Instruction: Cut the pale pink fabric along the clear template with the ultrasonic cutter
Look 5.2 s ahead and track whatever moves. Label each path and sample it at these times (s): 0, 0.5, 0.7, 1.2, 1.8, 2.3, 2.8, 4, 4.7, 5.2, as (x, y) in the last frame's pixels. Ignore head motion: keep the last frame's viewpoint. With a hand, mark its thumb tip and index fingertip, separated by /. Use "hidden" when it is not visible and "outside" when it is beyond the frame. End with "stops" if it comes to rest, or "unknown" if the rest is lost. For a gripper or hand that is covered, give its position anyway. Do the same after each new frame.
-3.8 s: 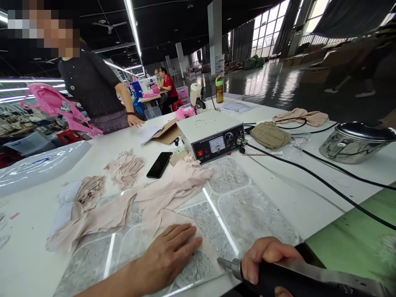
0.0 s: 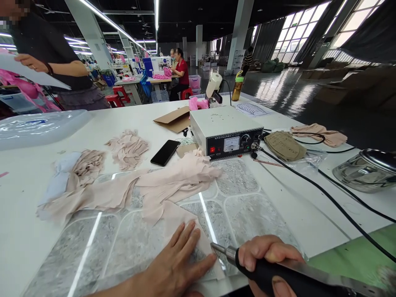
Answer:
black handheld ultrasonic cutter: (285, 275) (276, 263) (275, 261) (270, 250) (268, 248) (282, 256) (277, 245) (271, 237) (266, 233) (273, 236)
pale pink fabric piece: (189, 241) (187, 240) (187, 239) (186, 239) (186, 238) (185, 236) stops
left hand: outside/(217, 257) outside/(215, 256) (200, 292)/(213, 256) (202, 278)/(215, 255) (201, 272)/(214, 255) (196, 262)/(211, 255) (196, 265)/(211, 255) (200, 270)/(213, 256) (200, 267)/(215, 255) (198, 270)/(213, 256)
right hand: (278, 266)/(272, 265) (268, 256)/(262, 253) (265, 254)/(260, 255) (260, 243)/(254, 241) (255, 241)/(250, 242) (261, 245)/(256, 243) (255, 232)/(251, 229) (248, 223)/(245, 219) (245, 221)/(242, 218) (252, 222)/(249, 221)

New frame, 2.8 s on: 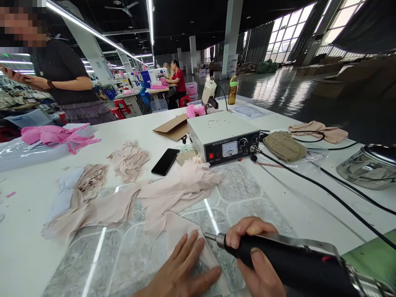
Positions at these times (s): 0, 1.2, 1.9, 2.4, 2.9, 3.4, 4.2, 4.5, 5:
black handheld ultrasonic cutter: (278, 257) (272, 248) (267, 244) (275, 247) outside outside outside outside outside
pale pink fabric piece: (187, 247) (186, 248) (186, 248) (187, 248) (190, 244) (191, 235) (187, 250) (189, 251) (206, 247)
left hand: (203, 279)/(217, 268) (207, 286)/(219, 269) (207, 283)/(220, 268) (205, 286)/(219, 270) (190, 236)/(201, 230) (202, 213)/(200, 217) (216, 238)/(225, 231) (222, 228)/(224, 230) (220, 227)/(231, 218)
right hand: (256, 243)/(252, 240) (249, 234)/(245, 229) (246, 231)/(243, 229) (252, 232)/(250, 231) (282, 293)/(268, 278) outside/(339, 284) outside/(353, 287) outside/(357, 294) outside/(372, 292)

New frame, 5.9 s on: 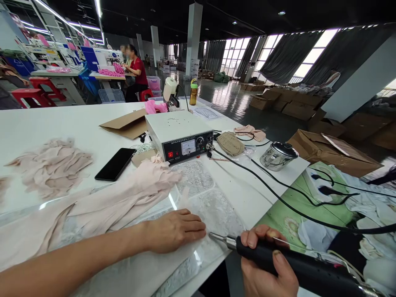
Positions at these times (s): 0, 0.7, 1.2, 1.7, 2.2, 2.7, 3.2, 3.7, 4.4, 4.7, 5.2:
black handheld ultrasonic cutter: (288, 262) (281, 255) (279, 255) (277, 254) (278, 252) (282, 251) (277, 247) (277, 246) (277, 245) (291, 255) (295, 267)
left hand: (194, 237)/(209, 240) (197, 235)/(207, 234) (197, 235)/(207, 233) (200, 234)/(206, 234) (199, 231)/(207, 232) (198, 232)/(206, 232) (198, 232)/(207, 233) (198, 232)/(206, 233) (198, 232)/(207, 232) (197, 233)/(207, 233) (188, 265)/(197, 262)
right hand: (277, 250)/(270, 240) (278, 250)/(272, 240) (277, 249)/(270, 239) (278, 249)/(269, 241) (279, 247)/(270, 240) (284, 249)/(275, 238) (276, 242)/(268, 234) (272, 239)/(266, 234) (270, 239)/(263, 237) (287, 248)/(277, 240) (284, 256)/(274, 249)

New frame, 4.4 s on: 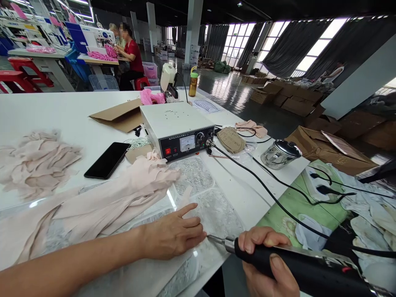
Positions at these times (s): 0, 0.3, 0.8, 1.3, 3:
black handheld ultrasonic cutter: (287, 262) (302, 273) (308, 289) (298, 293) (292, 290)
pale pink fabric piece: (157, 266) (156, 268) (166, 266) (164, 274) (168, 263)
left hand: (198, 237)/(206, 236) (197, 240)/(207, 239) (187, 274)/(196, 269) (190, 273)/(202, 259) (195, 266)/(203, 250)
right hand: (279, 254)/(270, 250) (298, 265)/(286, 254) (296, 276)/(283, 265) (287, 282)/(274, 272) (274, 292)/(268, 283)

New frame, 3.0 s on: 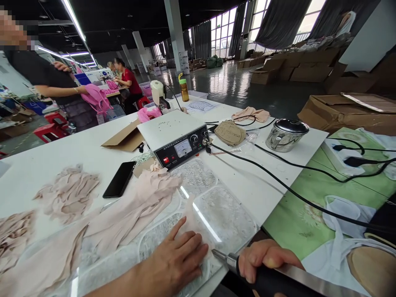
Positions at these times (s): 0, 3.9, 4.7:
black handheld ultrasonic cutter: (286, 280) (253, 255) (267, 261)
right hand: (265, 284)/(263, 275) (247, 249)/(244, 247) (266, 259)/(257, 250)

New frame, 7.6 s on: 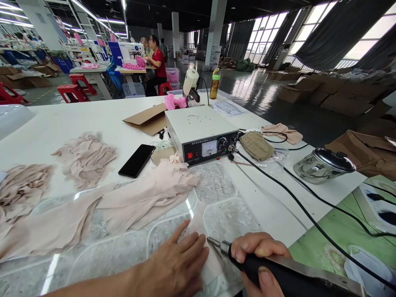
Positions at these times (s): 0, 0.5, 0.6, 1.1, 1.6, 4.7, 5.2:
black handheld ultrasonic cutter: (277, 273) outside outside outside outside outside hidden
pale pink fabric piece: (190, 267) (186, 285) (182, 289) (179, 287) (179, 274) (177, 278) (177, 279)
left hand: (206, 282)/(210, 253) (196, 294)/(207, 270) (196, 296)/(207, 273) (193, 264)/(205, 259) (194, 254)/(202, 250) (191, 255)/(202, 256) (190, 255)/(201, 256)

